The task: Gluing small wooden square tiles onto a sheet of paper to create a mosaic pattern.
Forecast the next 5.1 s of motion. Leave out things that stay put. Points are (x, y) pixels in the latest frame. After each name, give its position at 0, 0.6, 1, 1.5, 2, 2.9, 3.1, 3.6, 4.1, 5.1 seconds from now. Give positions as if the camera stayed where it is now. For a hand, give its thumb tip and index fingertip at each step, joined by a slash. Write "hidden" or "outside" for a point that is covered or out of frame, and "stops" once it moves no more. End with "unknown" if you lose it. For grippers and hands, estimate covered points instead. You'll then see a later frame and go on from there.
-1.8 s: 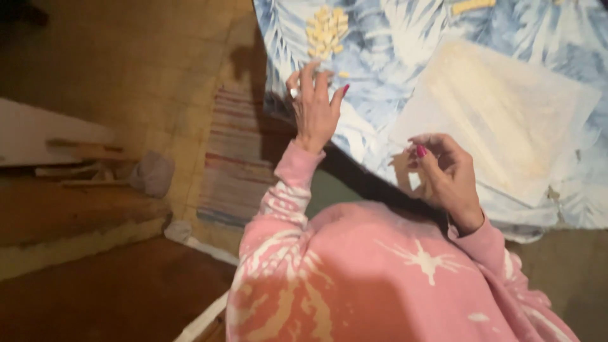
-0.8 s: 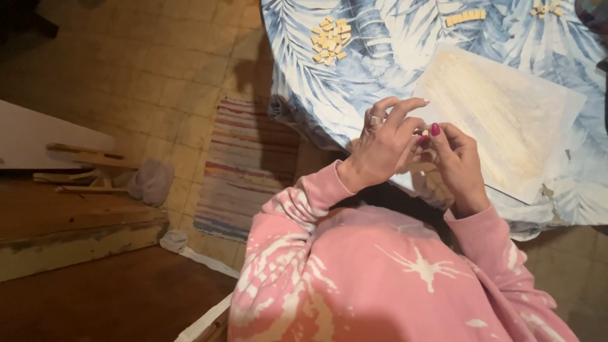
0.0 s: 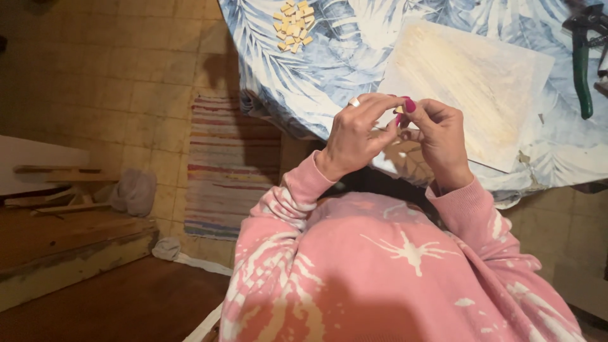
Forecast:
left hand: (394, 121)/(401, 99) (394, 122)/(403, 100) (397, 124)/(403, 101) (398, 128)/(404, 104) (427, 171)/(433, 130) (422, 184)/(431, 132) stops
right hand: (412, 105)/(403, 112) (419, 104)/(401, 119) (414, 107)/(402, 121) (410, 110)/(402, 120) (466, 129)/(469, 128) (466, 144)/(468, 143) (412, 84)/(414, 88) (471, 146)/(471, 145) (454, 131)/(454, 132) (420, 98)/(420, 100)

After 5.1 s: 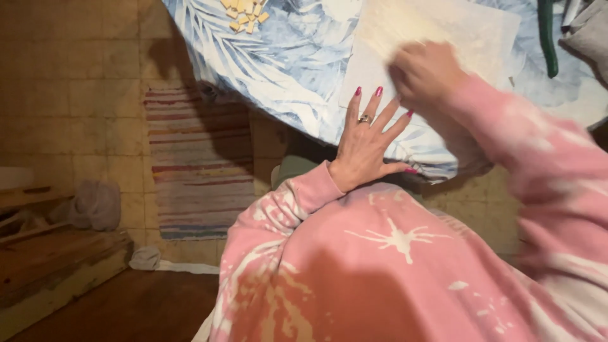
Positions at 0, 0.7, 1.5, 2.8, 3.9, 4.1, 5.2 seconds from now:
left hand: (410, 170)/(409, 112) (420, 174)/(418, 113) (415, 174)/(410, 114) (411, 133)/(426, 99) (412, 137)/(422, 110) (411, 137)/(420, 111) (413, 168)/(411, 116)
right hand: (398, 75)/(398, 77) (440, 94)/(445, 101) (422, 101)/(423, 101) (435, 118)/(423, 120) (431, 116)/(428, 133) (424, 121)/(423, 133) (417, 104)/(418, 100)

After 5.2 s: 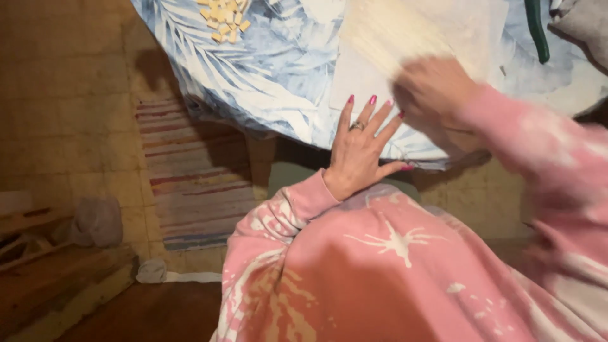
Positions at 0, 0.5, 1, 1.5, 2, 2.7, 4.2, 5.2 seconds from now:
left hand: (404, 165)/(399, 113) (403, 171)/(399, 117) (406, 173)/(400, 116) (406, 167)/(402, 115) (404, 118)/(422, 88) (407, 122)/(412, 101) (404, 169)/(406, 116) (406, 174)/(405, 117)
right hand: (405, 100)/(406, 96) (351, 58)/(349, 50) (383, 85)/(389, 83) (445, 124)/(454, 123) (427, 104)/(427, 108) (428, 100)/(422, 113) (362, 50)/(368, 50) (438, 125)/(439, 123)

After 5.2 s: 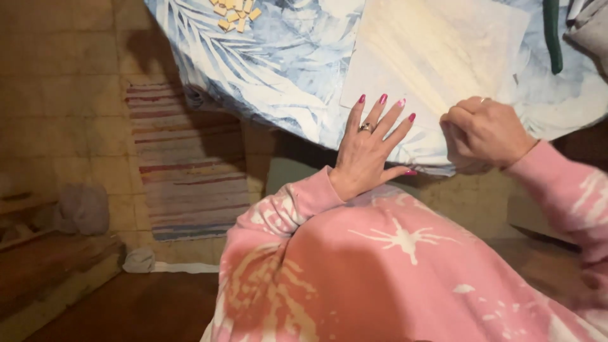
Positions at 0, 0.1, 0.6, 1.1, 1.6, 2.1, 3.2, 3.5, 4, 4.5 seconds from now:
left hand: (409, 175)/(413, 118) (406, 175)/(410, 119) (404, 178)/(410, 121) (405, 181)/(412, 122) (415, 160)/(413, 119) (424, 145)/(433, 104) (409, 172)/(414, 119) (417, 165)/(416, 119) (425, 145)/(442, 107) (417, 141)/(436, 114)
right hand: (445, 127)/(445, 126) (432, 116)/(433, 114) (431, 113)/(433, 114) (378, 61)/(384, 62) (447, 120)/(448, 131) (442, 115)/(438, 127) (411, 74)/(413, 78) (453, 131)/(454, 129) (439, 117)/(436, 120) (436, 122)/(433, 128)

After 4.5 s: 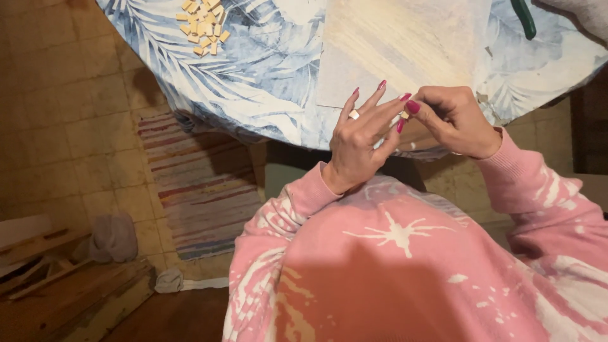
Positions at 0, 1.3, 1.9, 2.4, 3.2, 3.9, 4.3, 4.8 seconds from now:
left hand: (393, 127)/(404, 98) (392, 127)/(397, 100) (400, 159)/(390, 109) (399, 162)/(392, 105) (398, 163)/(392, 107) (396, 164)/(389, 107) stops
right hand: (411, 106)/(410, 112) (408, 109)/(408, 114) (378, 82)/(382, 78) (424, 111)/(433, 114) (440, 105)/(441, 104) (402, 89)/(410, 93) (392, 78)/(402, 79) (336, 29)/(350, 32)

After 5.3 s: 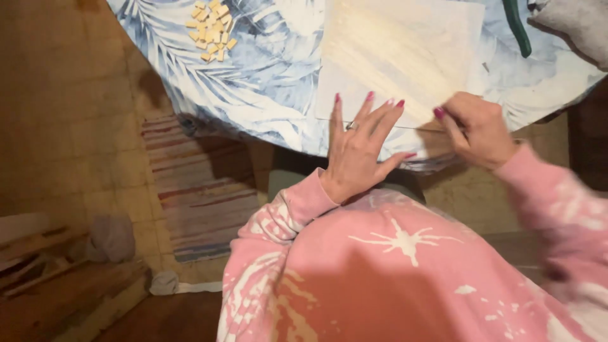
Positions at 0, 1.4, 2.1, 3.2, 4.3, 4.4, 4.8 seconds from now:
left hand: (406, 159)/(398, 107) (394, 130)/(402, 101) (394, 132)/(399, 108) (398, 172)/(395, 120) (393, 171)/(391, 117) (396, 166)/(392, 116) (387, 129)/(399, 100)
right hand: (437, 119)/(443, 118) (403, 115)/(400, 122) (414, 114)/(406, 125) (375, 76)/(381, 78) (433, 119)/(436, 118) (428, 119)/(432, 118) (404, 108)/(397, 120)

